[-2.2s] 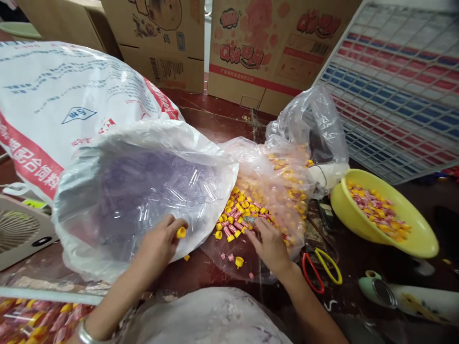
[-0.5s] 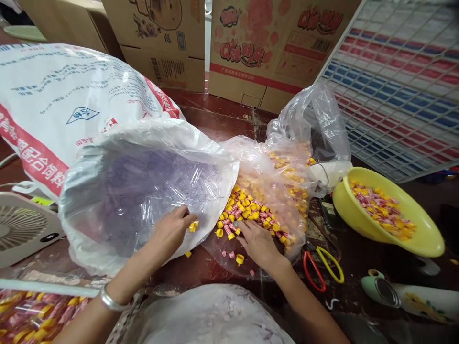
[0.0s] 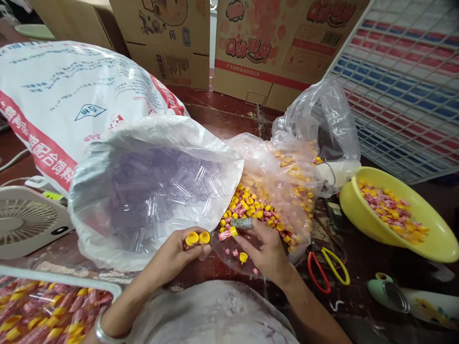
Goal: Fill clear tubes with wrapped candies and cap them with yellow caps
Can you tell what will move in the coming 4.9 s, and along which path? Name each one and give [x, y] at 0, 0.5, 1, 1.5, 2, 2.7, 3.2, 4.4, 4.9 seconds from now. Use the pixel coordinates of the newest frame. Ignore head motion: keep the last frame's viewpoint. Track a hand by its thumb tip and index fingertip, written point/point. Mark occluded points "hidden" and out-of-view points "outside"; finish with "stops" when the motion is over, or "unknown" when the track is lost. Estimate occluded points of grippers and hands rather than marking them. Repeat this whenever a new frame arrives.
clear tubes with yellow caps: [197, 241] [202, 246] [212, 254] [208, 246] [190, 256] [190, 257] [184, 262] [223, 310] [189, 280]
pink candy with yellow cap: [228, 233] [225, 238] [221, 245] [217, 252] [217, 252] [223, 250] [219, 249] hidden [401, 160]
left hand: [212, 244]/[209, 245] [216, 238]/[226, 241] [228, 274]/[233, 260] [213, 249]/[225, 244] [215, 262]/[215, 253] [214, 258]/[213, 248] [208, 256]/[210, 248] [223, 299]/[240, 281] unknown
right hand: [237, 235]/[241, 235] [214, 260]/[217, 229] [217, 248]/[217, 244] [224, 255]/[218, 241] [223, 253]/[222, 239] [232, 249]/[229, 245] [234, 250]/[234, 254] [226, 238]/[219, 261] [393, 143]/[381, 158]

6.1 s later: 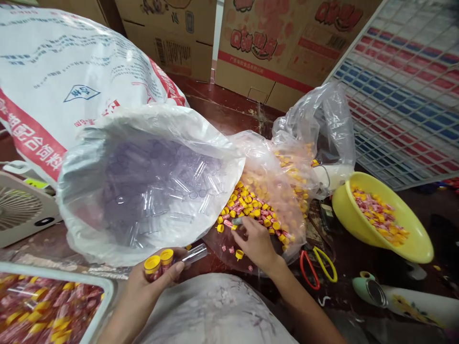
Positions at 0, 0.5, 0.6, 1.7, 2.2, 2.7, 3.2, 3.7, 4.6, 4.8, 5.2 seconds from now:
clear tubes with yellow caps: [159, 264] [176, 258] [178, 258] hidden hidden hidden hidden hidden hidden hidden hidden
loose yellow cap: [239, 254] [239, 254] hidden hidden hidden hidden hidden [256, 250] [274, 261] [277, 264] hidden
left hand: [183, 260]/[182, 251] [199, 256]/[199, 251] [202, 257]/[203, 251] unknown
right hand: [234, 230]/[238, 232] [230, 240]/[230, 235] [226, 242]/[227, 238] [236, 250]/[239, 242] [224, 231]/[223, 232] [221, 243]/[218, 244] [235, 250]/[228, 251] [255, 227]/[248, 238] [273, 239]/[269, 251] [268, 240]/[269, 250] [254, 239]/[255, 232]

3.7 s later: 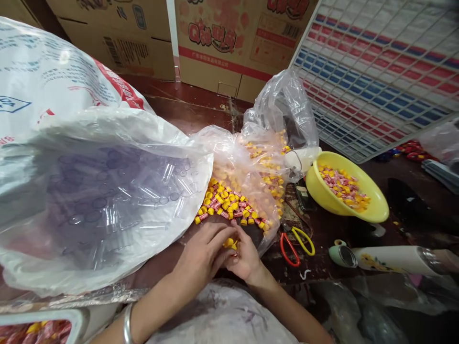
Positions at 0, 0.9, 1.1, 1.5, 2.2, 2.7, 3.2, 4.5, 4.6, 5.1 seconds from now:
pink candy with yellow cap: hidden hidden hidden hidden [228, 235] [262, 212] hidden hidden hidden hidden
loose yellow cap: [230, 244] [251, 250] [254, 252] hidden hidden hidden hidden hidden hidden hidden
pinkish plastic bag of candies: [238, 185] [238, 185] [238, 185] [238, 185] [238, 185] [238, 185] [238, 185] [238, 185] [238, 185] [246, 179]
left hand: [228, 246]/[236, 234] [228, 225]/[232, 223] [232, 216]/[231, 216] [223, 223]/[226, 220] [226, 234]/[230, 233] [246, 222]/[243, 219] [290, 138]/[291, 133] [230, 242]/[235, 248] [225, 230]/[230, 235] [245, 182]/[266, 173]
right hand: [230, 222]/[224, 233] [247, 229]/[246, 242] [243, 232]/[246, 241] [235, 233]/[235, 226] [228, 238]/[237, 241] [262, 207]/[255, 212] [299, 125]/[300, 125] unknown

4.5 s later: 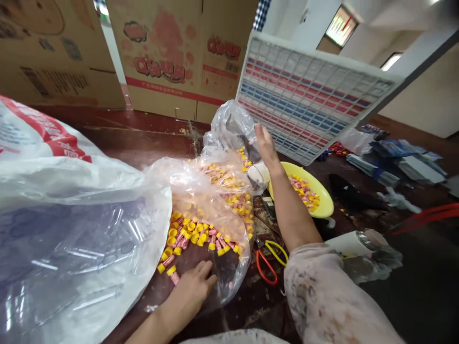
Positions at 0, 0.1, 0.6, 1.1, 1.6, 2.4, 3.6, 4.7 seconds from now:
pinkish plastic bag of candies: [204, 225] [204, 225] [212, 205] [207, 210] [194, 226] [191, 233] [186, 246] [186, 246]
left hand: [204, 284]/[210, 289] [197, 271]/[204, 273] [209, 212]/[227, 199] [196, 186]/[203, 158] [201, 185]/[205, 188] [213, 312]/[220, 306] [191, 282]/[197, 279] [136, 309]/[144, 291]

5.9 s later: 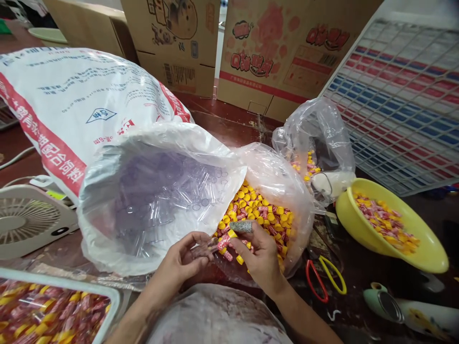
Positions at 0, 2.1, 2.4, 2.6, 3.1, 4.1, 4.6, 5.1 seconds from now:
clear tubes with yellow caps: [203, 251] hidden [95, 220] [128, 218] [141, 214] [182, 250] [164, 246] [198, 259]

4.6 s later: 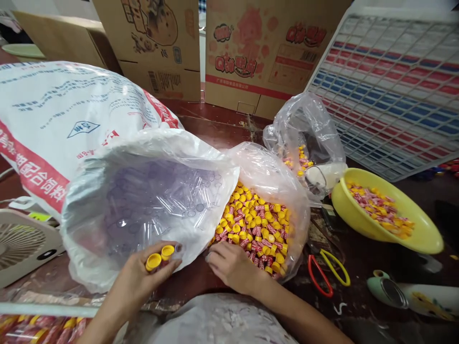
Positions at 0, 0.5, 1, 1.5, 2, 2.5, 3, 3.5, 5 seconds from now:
clear tubes with yellow caps: [160, 258] [194, 269] [72, 337] hidden hidden hidden hidden hidden hidden
clear tube with yellow cap: hidden hidden hidden hidden hidden [212, 254] [218, 254] [191, 204] [200, 267]
left hand: [182, 257]/[180, 250] [211, 272]/[205, 275] [98, 338]/[103, 329] unknown
right hand: [211, 260]/[210, 262] [203, 292]/[204, 258] [222, 271]/[222, 234] [242, 241]/[240, 233] [250, 234]/[250, 240] [226, 241]/[233, 250] [206, 286]/[215, 246] [236, 234]/[239, 233] [222, 252]/[218, 249]

